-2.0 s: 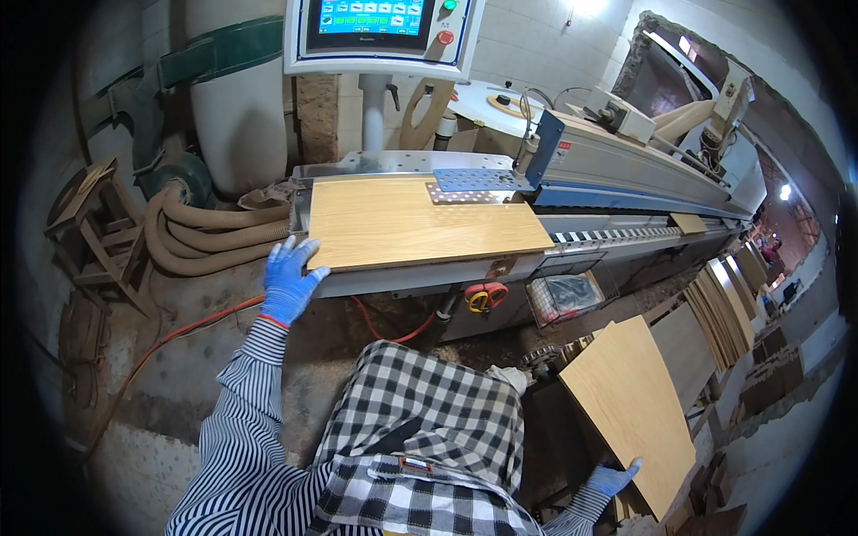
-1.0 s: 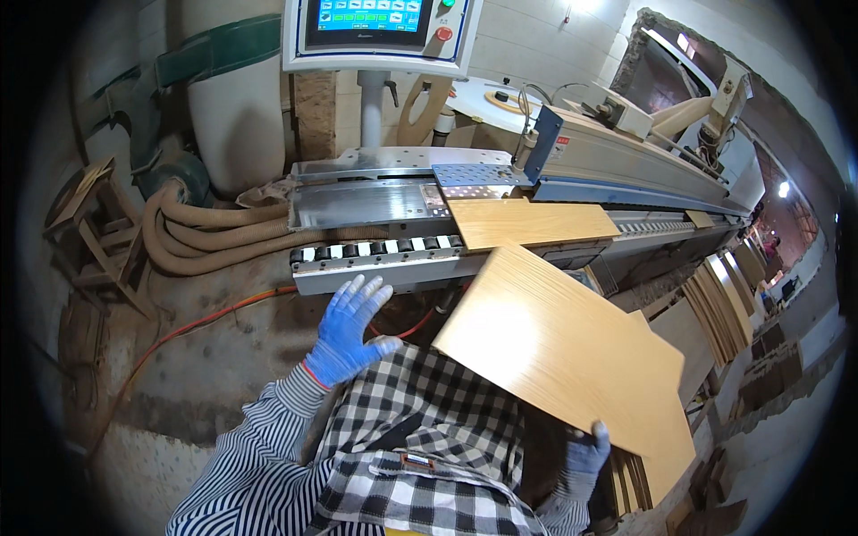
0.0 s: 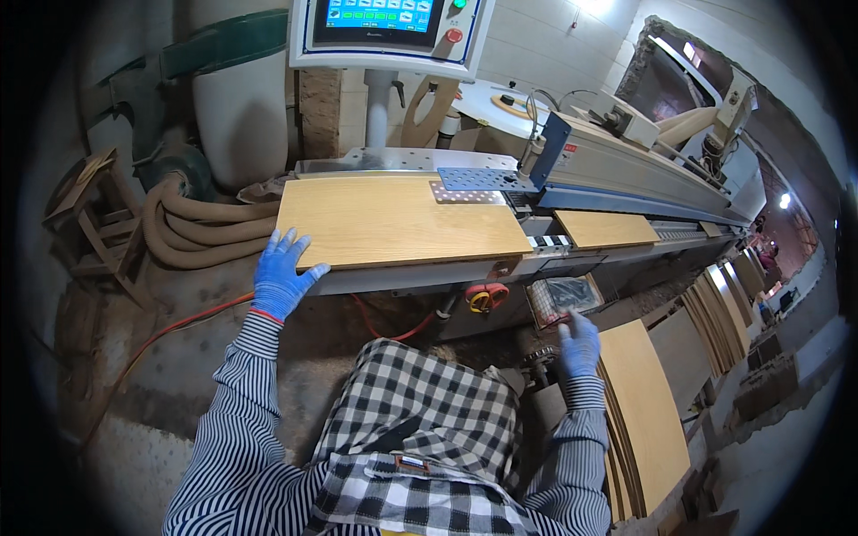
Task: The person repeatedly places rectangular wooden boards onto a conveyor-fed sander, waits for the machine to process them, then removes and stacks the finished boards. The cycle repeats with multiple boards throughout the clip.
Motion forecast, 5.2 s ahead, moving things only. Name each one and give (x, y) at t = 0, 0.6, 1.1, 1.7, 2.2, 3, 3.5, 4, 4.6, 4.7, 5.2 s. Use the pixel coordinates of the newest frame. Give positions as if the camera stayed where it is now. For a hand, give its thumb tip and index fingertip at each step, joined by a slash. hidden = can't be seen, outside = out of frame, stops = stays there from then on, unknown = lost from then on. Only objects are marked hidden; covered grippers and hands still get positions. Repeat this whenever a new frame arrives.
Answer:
light wooden board: (399, 220) (410, 220) (412, 220) (415, 223) (417, 223) (437, 222) (488, 227) (675, 235) stops
light wooden board: (645, 409) (646, 395) (643, 389) (611, 392) (599, 398) (598, 398) (597, 398) (562, 364) (406, 257) (393, 246) (400, 220)
left hand: (324, 270)/(303, 240) (330, 269)/(308, 238) (329, 268)/(308, 238) (323, 267)/(306, 237) (292, 271)/(283, 243) (310, 267)/(300, 239) (382, 262)/(375, 232) (386, 349)/(373, 298) (308, 319)/(288, 285) (302, 304)/(282, 274) (316, 271)/(295, 240)
right hand: (561, 328)/(569, 310) (576, 381)/(583, 365) (630, 424)/(611, 425) (623, 432)/(612, 430) (615, 440)/(603, 437) (626, 451)/(614, 443) (627, 455)/(622, 449) (601, 450)/(597, 430) (453, 303)/(444, 296) (453, 296)/(441, 285) (584, 352)/(595, 332)

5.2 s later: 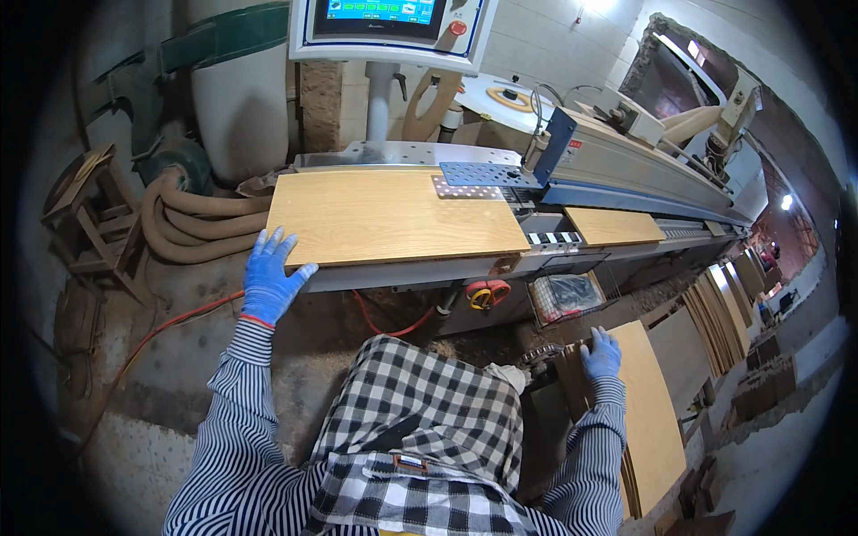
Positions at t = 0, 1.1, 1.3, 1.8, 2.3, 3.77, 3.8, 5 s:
light wooden board: (395, 216) (399, 218) (400, 220) (401, 220) (406, 220) (681, 233) stops
light wooden board: (643, 409) (629, 415) (624, 415) (623, 415) (624, 414) (558, 349) (544, 340) (393, 215)
left hand: (311, 268)/(289, 237) (308, 267)/(290, 236) (288, 268)/(274, 239) (280, 269)/(270, 241) (282, 268)/(271, 239) (392, 352)/(381, 297) (398, 364)/(387, 304) (318, 268)/(294, 234)
right hand: (583, 347)/(594, 327) (613, 435)/(603, 430) (607, 439)/(598, 433) (608, 441)/(597, 434) (616, 447)/(599, 439) (589, 438)/(586, 421) (582, 427)/(579, 409) (580, 351)/(587, 333)

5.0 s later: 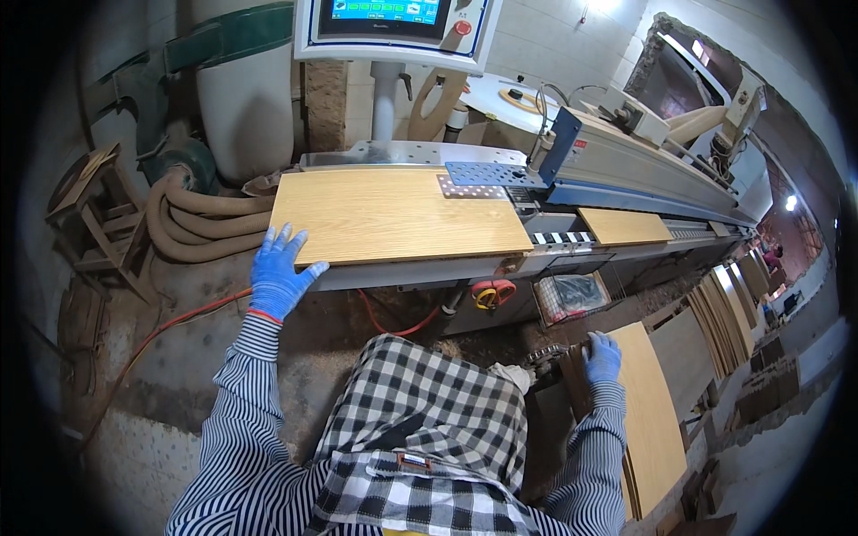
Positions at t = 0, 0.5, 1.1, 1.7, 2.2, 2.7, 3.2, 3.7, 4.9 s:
light wooden board: (398, 214) (402, 219) (406, 225) (410, 227) (429, 230) (483, 225) (707, 238) stops
light wooden board: (645, 411) (642, 409) (623, 410) (616, 409) (613, 409) (611, 409) (610, 409) (528, 326) (406, 213)
right hand: (584, 351)/(591, 333) (570, 411)/(577, 400) (596, 424)/(577, 428) (617, 440)/(603, 436) (618, 445)/(603, 440) (633, 467)/(620, 460) (624, 468)/(617, 462) (577, 413)/(571, 395) (585, 357)/(591, 336)

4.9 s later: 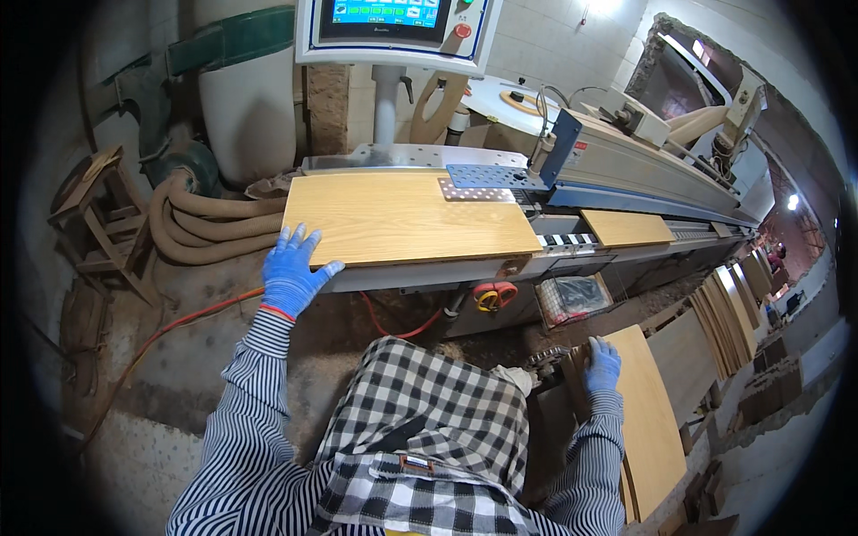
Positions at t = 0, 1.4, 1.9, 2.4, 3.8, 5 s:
light wooden board: (408, 216) (423, 222) (419, 224) (423, 224) (704, 237) (704, 237)
light wooden board: (645, 413) (623, 417) (623, 418) (623, 418) (485, 303) (402, 219)
left hand: (337, 267)/(312, 234) (311, 268)/(293, 238) (295, 269)/(285, 243) (299, 268)/(288, 241) (379, 366)/(363, 307) (325, 268)/(301, 236)
right hand: (587, 359)/(592, 338) (606, 441)/(594, 435) (608, 445)/(594, 438) (621, 460)/(602, 454) (542, 378)/(532, 368) (584, 364)/(587, 345)

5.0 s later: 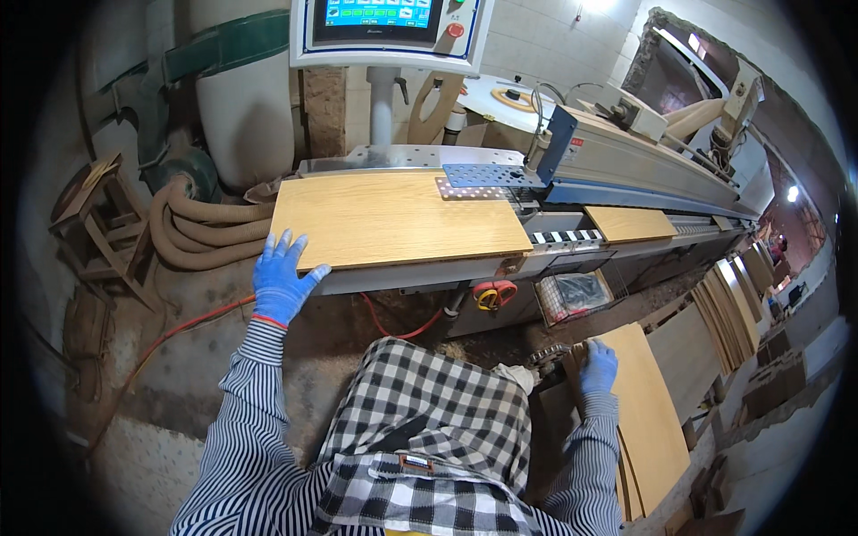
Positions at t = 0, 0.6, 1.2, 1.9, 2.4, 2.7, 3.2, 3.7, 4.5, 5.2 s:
light wooden board: (398, 220) (399, 222) (400, 223) (401, 224) (409, 224) (442, 223) (497, 226) (709, 230) stops
light wooden board: (646, 410) (635, 413) (619, 415) (618, 416) (618, 416) (618, 416) (616, 416) (540, 349) (388, 235) hidden
left hand: (323, 270)/(299, 239) (324, 270)/(297, 239) (313, 272)/(294, 241) (283, 274)/(275, 245) (288, 272)/(281, 241) (330, 268)/(320, 237) (384, 267)/(380, 235) (399, 366)/(387, 308) (314, 286)/(294, 255) unknown
right hand: (585, 361)/(588, 342) (613, 426)/(592, 423) (608, 440)/(594, 434) (609, 441)/(596, 436) (617, 451)/(602, 445) (628, 468)/(615, 460) (620, 471)/(612, 464) (575, 430)/(571, 413) (481, 312)/(472, 297) (586, 357)/(590, 334)

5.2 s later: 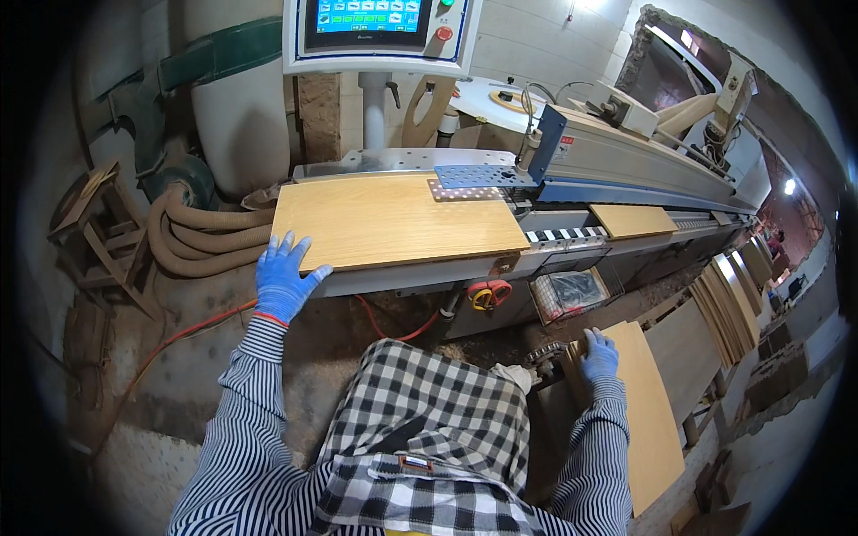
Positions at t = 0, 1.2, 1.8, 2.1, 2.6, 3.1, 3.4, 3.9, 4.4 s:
light wooden board: hidden (394, 223) (394, 223) (403, 222) (459, 221) (522, 225) stops
light wooden board: (643, 410) (617, 414) (616, 416) (616, 416) (616, 415) (602, 401) (532, 329) (398, 262) (398, 221)
right hand: (585, 356)/(588, 333) (601, 439)/(584, 436) (606, 445)/(587, 441) (613, 452)/(594, 446) (625, 473)/(615, 463) (610, 469)/(605, 461) (574, 412)/(566, 403) (453, 294)/(440, 293) (568, 343)/(577, 322)

